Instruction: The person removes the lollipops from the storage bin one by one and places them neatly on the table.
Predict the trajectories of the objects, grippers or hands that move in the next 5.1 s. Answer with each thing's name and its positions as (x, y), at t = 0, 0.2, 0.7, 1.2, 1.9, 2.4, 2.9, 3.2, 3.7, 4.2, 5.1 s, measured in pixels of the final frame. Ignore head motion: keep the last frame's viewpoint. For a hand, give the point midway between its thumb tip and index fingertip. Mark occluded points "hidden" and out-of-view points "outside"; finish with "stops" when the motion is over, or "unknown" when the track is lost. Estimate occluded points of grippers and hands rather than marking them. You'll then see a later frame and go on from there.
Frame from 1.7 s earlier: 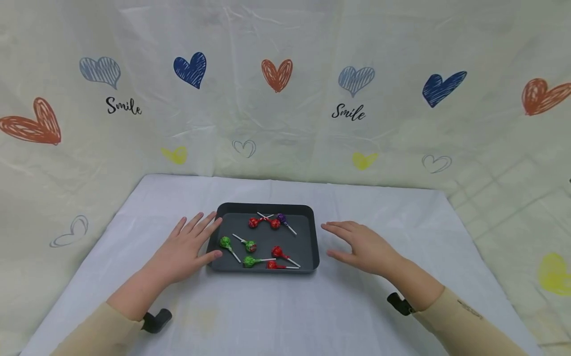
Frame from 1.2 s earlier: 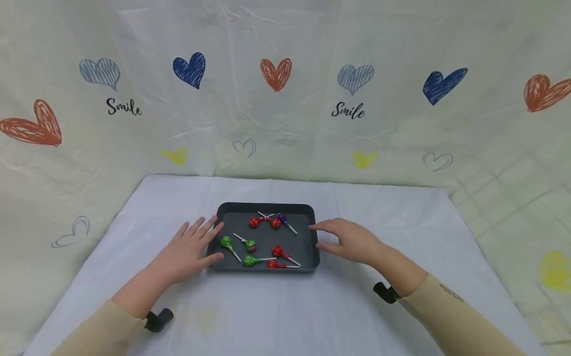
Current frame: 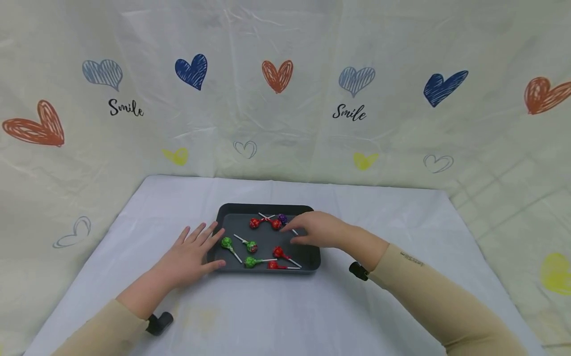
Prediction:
red lollipop: (281, 254) (281, 254) (281, 254) (280, 255) (283, 247) (289, 235) (312, 229) (330, 226) (339, 232) (338, 244) (335, 241)
right hand: (294, 239) (291, 247) (283, 254) (283, 256) (286, 248) (293, 234) (317, 227) (336, 224) (346, 231) (344, 242) (343, 239)

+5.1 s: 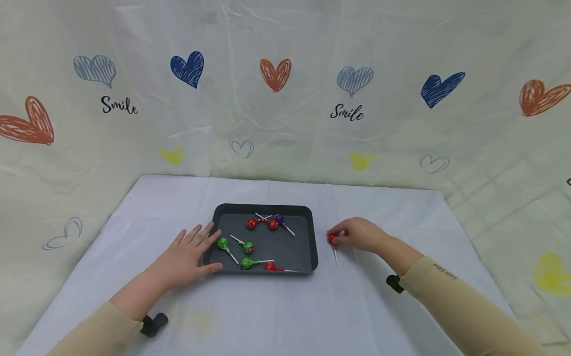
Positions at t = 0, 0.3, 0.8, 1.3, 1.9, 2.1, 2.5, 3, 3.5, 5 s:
right hand: (340, 239) (339, 241) (339, 243) (341, 242) (343, 237) (344, 234) (339, 230) (312, 234) (291, 247) (282, 267)

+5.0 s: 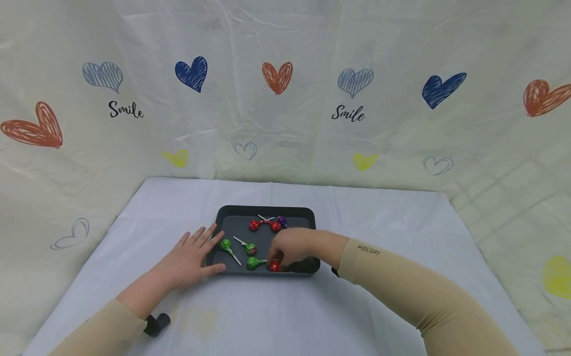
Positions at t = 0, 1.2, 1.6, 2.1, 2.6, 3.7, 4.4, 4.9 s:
red lollipop: (276, 267) (293, 244) (299, 236) (313, 231) (344, 238) (346, 245) stops
right hand: (282, 269) (295, 243) (304, 234) (317, 230) (351, 236) (353, 244) (351, 241) (350, 233)

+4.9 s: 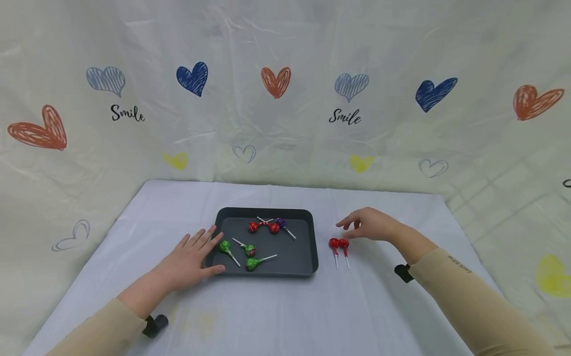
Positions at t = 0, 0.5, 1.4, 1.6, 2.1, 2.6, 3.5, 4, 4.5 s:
green lollipop: (254, 263) (254, 263) (254, 263) (254, 263) (254, 263) (251, 263) (259, 262) (263, 261) (269, 257)
right hand: (348, 233) (324, 233) (273, 244) (266, 249) (257, 263) (256, 267) (265, 265) (268, 264) (274, 259)

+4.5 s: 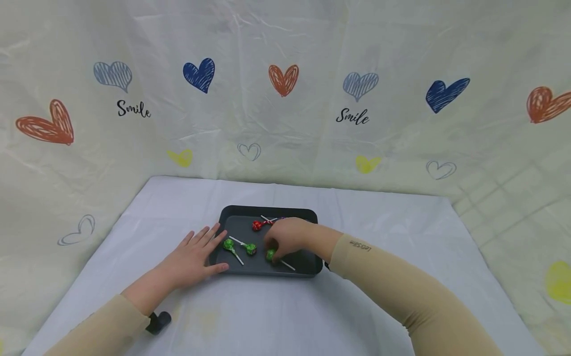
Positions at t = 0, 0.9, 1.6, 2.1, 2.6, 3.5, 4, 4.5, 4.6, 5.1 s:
green lollipop: (273, 256) (303, 231) (353, 235) (365, 244) (364, 249) (365, 249) (364, 249) (362, 248) stops
right hand: (278, 259) (309, 234) (360, 238) (371, 247) (373, 247) (371, 249) (371, 250) (368, 247) stops

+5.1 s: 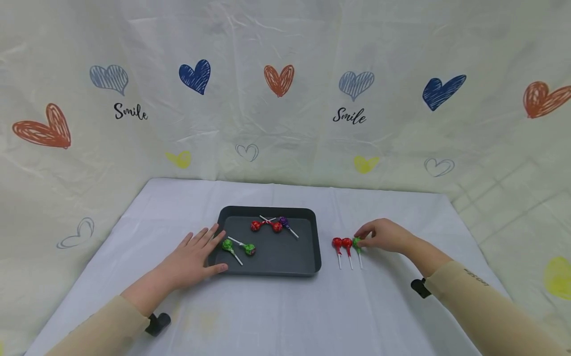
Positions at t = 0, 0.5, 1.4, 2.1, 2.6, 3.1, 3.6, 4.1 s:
right hand: (364, 244) (364, 242) (363, 243) (362, 236) (340, 226) (311, 220) (294, 221) (290, 221)

